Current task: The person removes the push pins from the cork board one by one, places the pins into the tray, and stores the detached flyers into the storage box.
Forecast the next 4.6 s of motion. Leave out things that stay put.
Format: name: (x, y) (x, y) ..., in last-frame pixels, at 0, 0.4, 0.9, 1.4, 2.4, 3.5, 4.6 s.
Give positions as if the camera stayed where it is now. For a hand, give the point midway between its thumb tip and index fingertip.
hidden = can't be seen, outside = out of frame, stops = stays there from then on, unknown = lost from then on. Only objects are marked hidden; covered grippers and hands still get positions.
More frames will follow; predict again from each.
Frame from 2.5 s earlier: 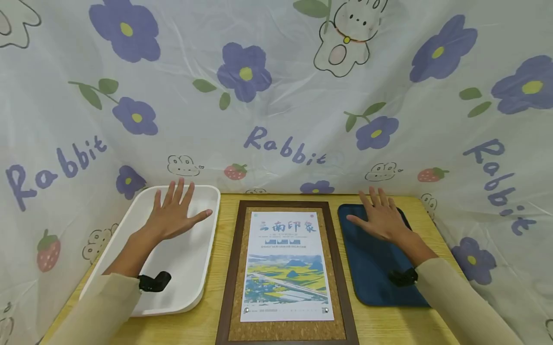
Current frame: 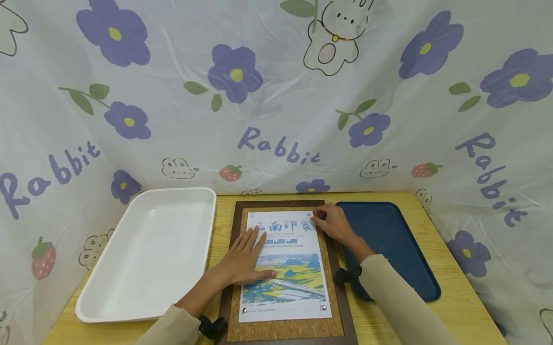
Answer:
pink push pin: (308, 215) (308, 215) (308, 214) (308, 214) (308, 214) (309, 216) (323, 218)
right hand: (304, 215) (302, 215) (301, 215) (301, 214) (301, 215) (302, 215) (317, 217)

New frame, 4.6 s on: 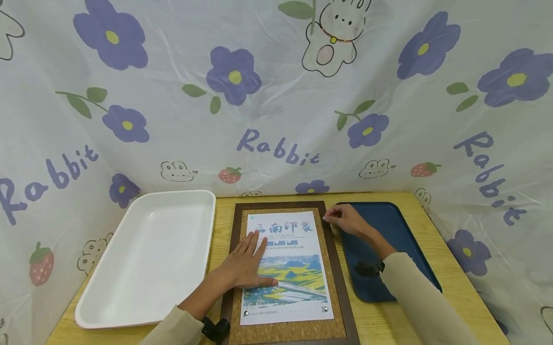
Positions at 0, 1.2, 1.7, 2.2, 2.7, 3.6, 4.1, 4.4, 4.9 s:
pink push pin: (323, 219) (347, 226) stops
right hand: (317, 218) (340, 224) (342, 226) (343, 222) (323, 214) (274, 213) (254, 217) (249, 218) (248, 217)

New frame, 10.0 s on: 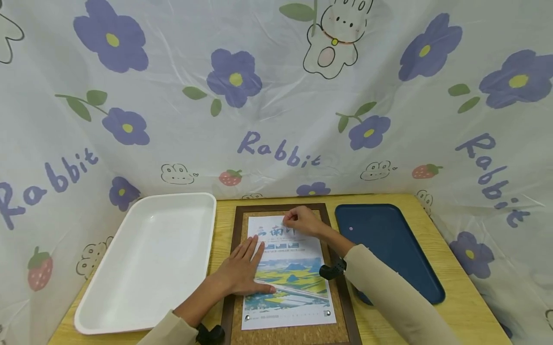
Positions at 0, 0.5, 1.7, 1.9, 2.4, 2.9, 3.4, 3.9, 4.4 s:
light blue push pin: (283, 226) (295, 226) (327, 224) (333, 225) (344, 225) (354, 228) stops
right hand: (276, 222) (289, 223) (321, 223) (325, 223) (337, 224) (346, 227) (347, 229) (348, 229) (340, 232)

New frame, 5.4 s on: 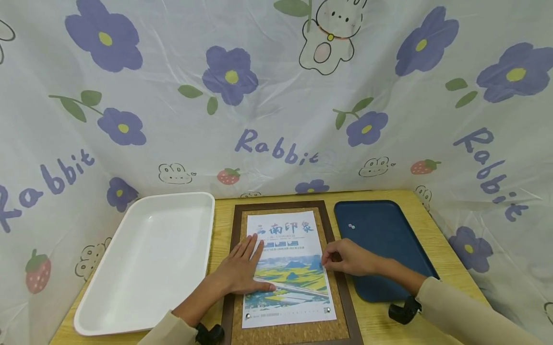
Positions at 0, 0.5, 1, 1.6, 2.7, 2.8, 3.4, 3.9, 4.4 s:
silver push pin: (328, 310) (328, 310) (328, 310) (328, 309) (328, 311) (328, 311) (325, 303) (322, 293) (321, 281)
right hand: (316, 265) (312, 290) (317, 303) (318, 307) (319, 307) (320, 308) (319, 300) (317, 291) (313, 280)

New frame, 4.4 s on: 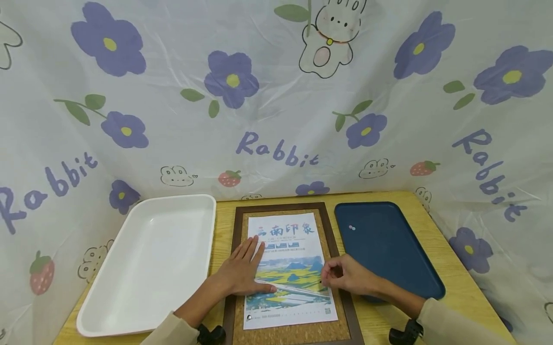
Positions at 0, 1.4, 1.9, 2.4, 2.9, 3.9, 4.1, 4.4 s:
silver push pin: (322, 282) (338, 250) (347, 244) (353, 240) (356, 238) hidden hidden hidden
right hand: (314, 281) (330, 249) (338, 242) (345, 237) (348, 236) (346, 230) (338, 231) (323, 237)

